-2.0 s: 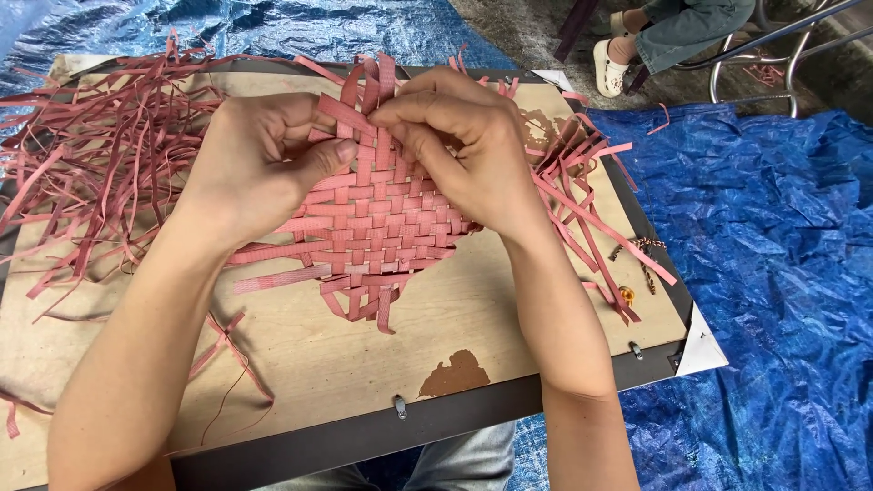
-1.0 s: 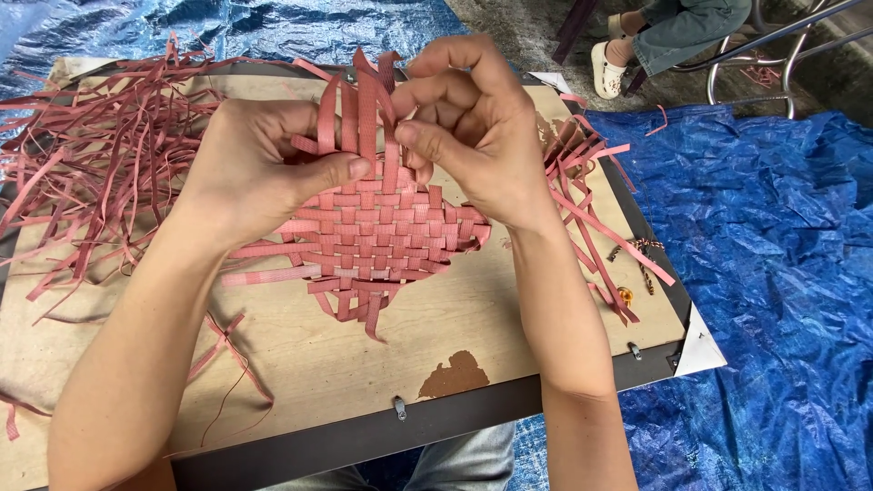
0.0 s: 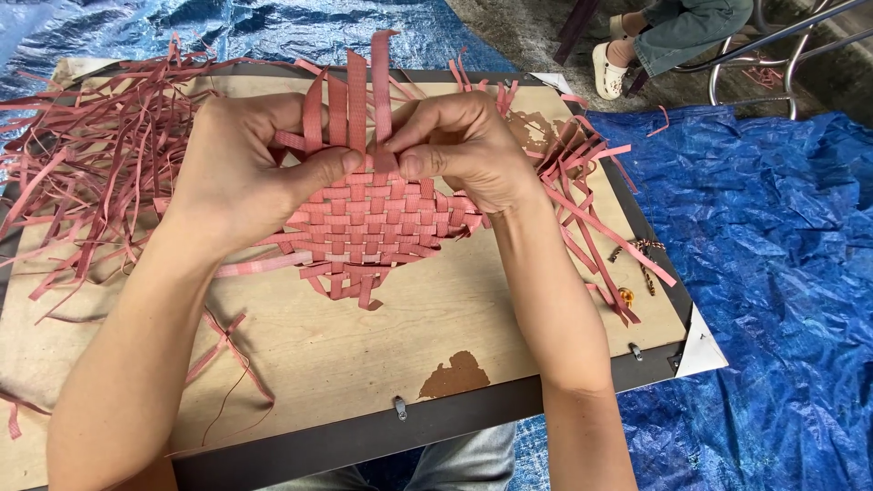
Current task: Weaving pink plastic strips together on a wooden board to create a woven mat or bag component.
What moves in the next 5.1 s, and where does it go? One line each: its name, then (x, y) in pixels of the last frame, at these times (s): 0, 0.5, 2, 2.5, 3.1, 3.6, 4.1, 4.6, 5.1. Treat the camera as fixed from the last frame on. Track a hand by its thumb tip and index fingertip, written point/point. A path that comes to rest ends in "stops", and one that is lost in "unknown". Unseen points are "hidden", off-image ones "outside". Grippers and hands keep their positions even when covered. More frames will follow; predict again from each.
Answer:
pink woven strip piece: (368, 207) (371, 207) (372, 212) (374, 213) (385, 211) (397, 199) (386, 207) (365, 192) (358, 181)
left hand: (364, 158)/(368, 146) (371, 161)/(379, 142) (366, 158)/(361, 152) (373, 166)/(369, 148) (352, 140)/(346, 155) (370, 127)/(353, 124) (338, 103)/(331, 110) (301, 112)/(291, 125) (305, 114)/(301, 117)
right hand: (399, 169)/(393, 149) (390, 163)/(396, 146) (369, 148)/(389, 143) (375, 151)/(379, 129) (388, 146)/(390, 131) (391, 132)/(399, 125) (408, 182)/(401, 143) (379, 166)/(449, 156) (386, 148)/(402, 146)

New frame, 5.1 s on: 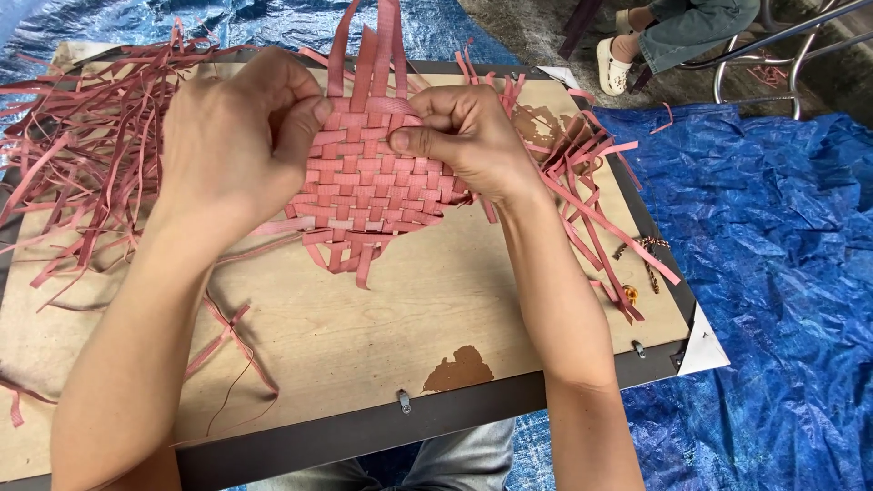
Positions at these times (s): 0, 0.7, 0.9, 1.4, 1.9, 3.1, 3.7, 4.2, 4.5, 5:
pink woven strip piece: (362, 175) (351, 194) (355, 186) (354, 196) (356, 193) (371, 133) (360, 173) (364, 185) stops
left hand: (309, 105)/(304, 108) (316, 104)/(312, 116) (319, 117)/(324, 94) (324, 152)/(340, 96) (283, 145)/(343, 109) (277, 34)/outside (297, 70)/(366, 67) (339, 109)/(347, 99) (309, 125)/(342, 96) (362, 140)/(351, 96)
right hand: (390, 142)/(406, 140) (381, 154)/(385, 137) (384, 139)/(401, 136) (384, 151)/(380, 133) (380, 140)/(379, 131) (428, 86)/(437, 72) (381, 130)/(393, 122) (373, 136)/(381, 132) (376, 133)/(385, 127) (377, 141)/(385, 132)

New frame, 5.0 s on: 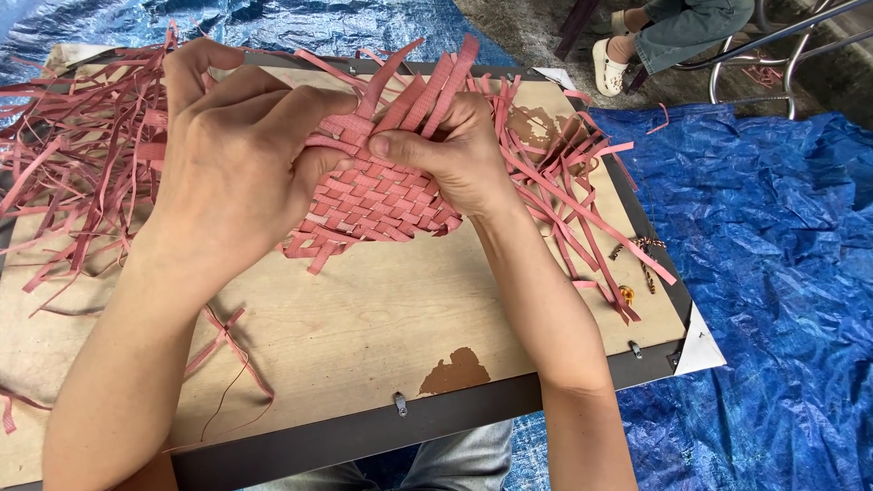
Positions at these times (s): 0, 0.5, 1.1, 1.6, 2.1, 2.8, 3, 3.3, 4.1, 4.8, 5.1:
pink woven strip piece: (359, 184) (352, 195) (356, 188) (370, 179) (347, 173) (344, 182) (343, 179) (344, 172) (334, 167) (351, 185) (344, 195)
left hand: (356, 144)/(344, 100) (322, 136)/(338, 140) (314, 110)/(326, 120) (377, 126)/(362, 103) (326, 105)/(323, 102) (329, 112)/(317, 97) (323, 109)/(317, 95) (315, 101)/(311, 83) (311, 101)/(301, 84) (330, 117)/(326, 97) (341, 127)/(332, 108)
right hand: (371, 144)/(379, 136) (361, 163)/(372, 160) (370, 147)/(383, 149) (381, 134)/(384, 123) (439, 95)/(403, 78) (379, 134)/(401, 114) (378, 129)/(403, 110) (386, 113)/(398, 76) (381, 115)/(389, 94) (382, 134)/(378, 114) (380, 145)/(376, 120)

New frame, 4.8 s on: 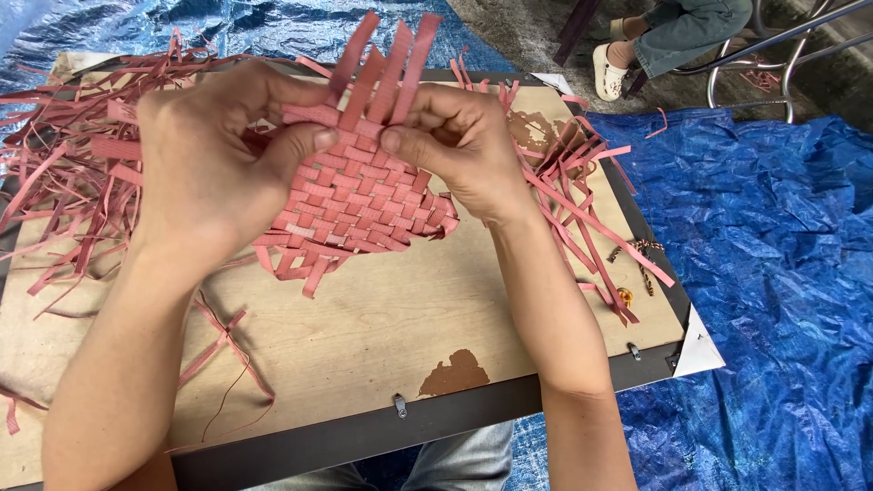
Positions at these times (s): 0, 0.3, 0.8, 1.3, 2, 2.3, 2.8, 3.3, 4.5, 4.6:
pink woven strip piece: (351, 188) (344, 198) (358, 135) (355, 127) (368, 130) (369, 130) (358, 133) (347, 167) (357, 180) (356, 180)
left hand: (330, 122)/(326, 103) (341, 132)/(332, 113) (267, 58)/(269, 98) (294, 82)/(192, 122) (283, 75)/(271, 89) (309, 108)/(275, 93) (297, 84)/(253, 87) (299, 112)/(247, 126) (315, 131)/(285, 129) (312, 129)/(278, 126)
right hand: (381, 138)/(377, 119) (379, 149)/(375, 124) (417, 88)/(436, 69) (429, 80)/(444, 68) (447, 74)/(457, 53) (449, 72)/(460, 47) (444, 84)/(446, 55) (509, 72)/(518, 22) (458, 148)/(464, 98) (470, 151)/(476, 132)

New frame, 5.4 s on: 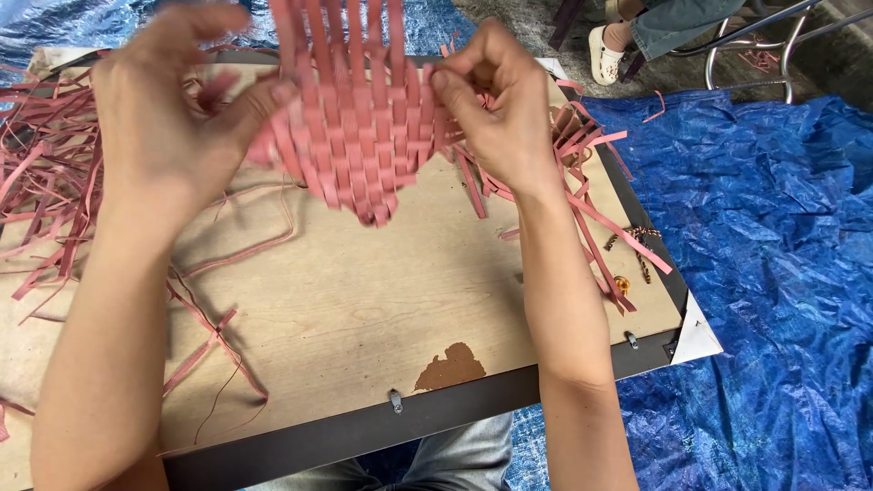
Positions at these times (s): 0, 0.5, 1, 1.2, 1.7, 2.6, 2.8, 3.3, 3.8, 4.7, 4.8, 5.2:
pink woven strip piece: (352, 134) (393, 46) (403, 83) (423, 94) (344, 142) (321, 145) (315, 143) (317, 136) (305, 150) (305, 162) stops
left hand: (290, 78)/(248, 22) (331, 111)/(304, 31) (360, 164)/(339, 53) (389, 260)/(404, 169) (412, 203)/(414, 207) (391, 205)/(388, 213) (381, 208)/(380, 206) (386, 205)/(386, 206) (386, 207)/(383, 204) (385, 213)/(379, 210) (382, 218)/(378, 210) (399, 225)/(392, 216)
right hand: (437, 76)/(452, 82) (519, 22)/(538, 36) (497, 100)/(515, 110) (510, 126)/(523, 134) (444, 174)/(455, 171) (409, 206)/(408, 206) (407, 203)/(395, 203) (409, 211)/(409, 220) (401, 206)/(410, 194) (403, 202)/(412, 193) (403, 209)/(411, 199) (403, 209)/(414, 199)

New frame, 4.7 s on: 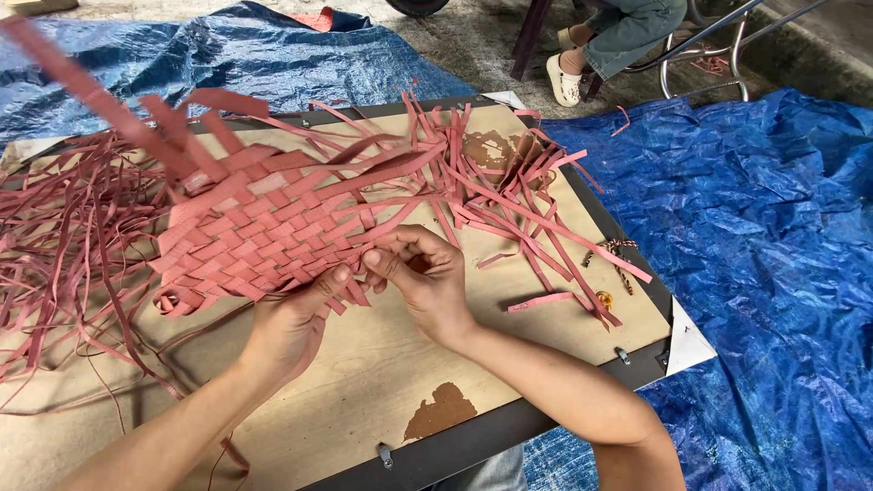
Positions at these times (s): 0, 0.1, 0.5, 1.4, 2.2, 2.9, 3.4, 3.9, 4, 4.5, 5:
pink woven strip piece: (262, 229) (263, 230) (260, 226) (265, 222) (267, 213) (268, 218) (258, 214) (280, 238) (325, 236) (469, 232) (283, 223)
left hand: (350, 267)/(345, 265) (348, 272)/(344, 264) (363, 279)/(358, 269) (368, 275)/(357, 284) (363, 265)/(352, 273) (355, 256)/(354, 272) (343, 252)/(333, 271) (355, 271)/(339, 265) (375, 271)/(366, 267) (480, 274)/(470, 284) (356, 263)/(346, 275)
right hand: (365, 254)/(374, 244) (367, 261)/(374, 250) (367, 261)/(378, 249) (362, 269)/(373, 256) (362, 259)/(369, 249) (363, 258)/(364, 253) (361, 255)/(361, 270) (357, 262)/(360, 264) (389, 263)/(389, 265) (494, 271)/(494, 273) (366, 262)/(374, 249)

